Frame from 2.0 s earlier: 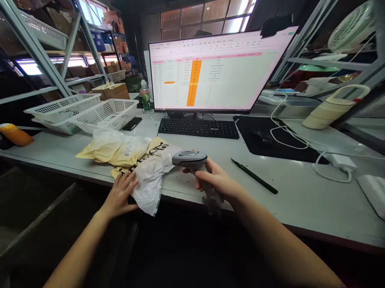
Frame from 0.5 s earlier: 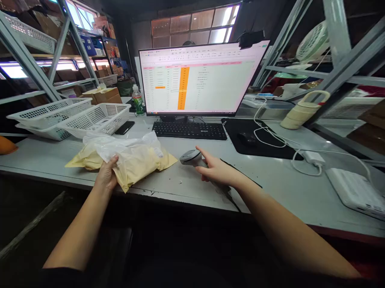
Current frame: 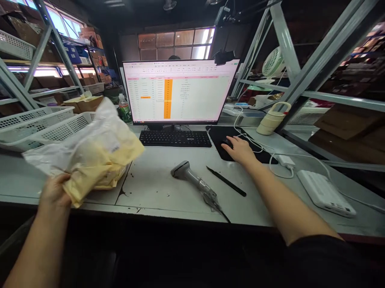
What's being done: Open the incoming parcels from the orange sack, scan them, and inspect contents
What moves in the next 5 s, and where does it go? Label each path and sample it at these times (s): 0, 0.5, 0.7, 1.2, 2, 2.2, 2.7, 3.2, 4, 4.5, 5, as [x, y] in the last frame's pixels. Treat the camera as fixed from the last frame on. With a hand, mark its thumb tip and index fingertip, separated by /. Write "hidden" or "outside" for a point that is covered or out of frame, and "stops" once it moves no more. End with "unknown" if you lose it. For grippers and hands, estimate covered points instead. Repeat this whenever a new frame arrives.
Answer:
white and yellow plastic parcel: [102, 167] [84, 162] stops
right hand: [223, 144]/[226, 137] [221, 143]/[224, 140] [226, 142]/[227, 138] [228, 144]/[231, 140] [229, 144]/[234, 139] [229, 144]/[234, 139] [229, 145]/[230, 140] stops

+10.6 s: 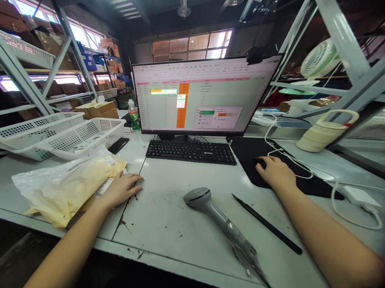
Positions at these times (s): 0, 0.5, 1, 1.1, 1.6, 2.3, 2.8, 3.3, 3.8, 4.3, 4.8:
right hand: [258, 162]/[259, 159] [258, 161]/[259, 159] [259, 161]/[261, 159] [259, 161]/[261, 159] [260, 161]/[262, 159] [262, 163]/[263, 159] [263, 163]/[264, 159] [263, 163]/[264, 159] [263, 163]/[264, 159] [262, 161]/[264, 159] [262, 162]/[266, 155]

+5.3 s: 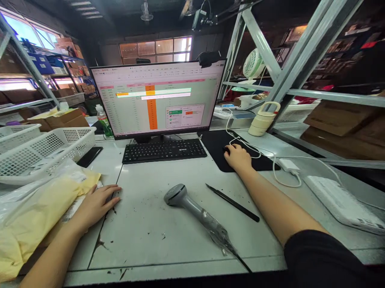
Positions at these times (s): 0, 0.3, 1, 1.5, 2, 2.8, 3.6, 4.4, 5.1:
left hand: [118, 196]/[121, 189] [118, 196]/[121, 189] [119, 196]/[122, 189] [119, 196]/[122, 189] [156, 179]/[150, 173] [148, 164]/[139, 153] stops

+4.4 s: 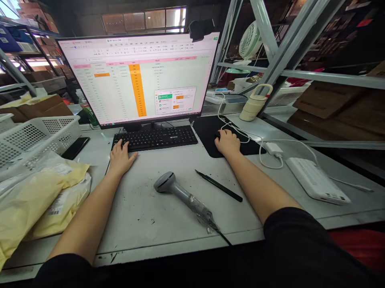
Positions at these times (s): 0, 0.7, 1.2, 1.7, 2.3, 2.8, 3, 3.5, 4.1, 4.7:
left hand: [136, 152]/[127, 142] [135, 152]/[127, 142] [136, 152]/[127, 142] [133, 150]/[121, 139] [138, 152]/[133, 143] [138, 152]/[134, 145] stops

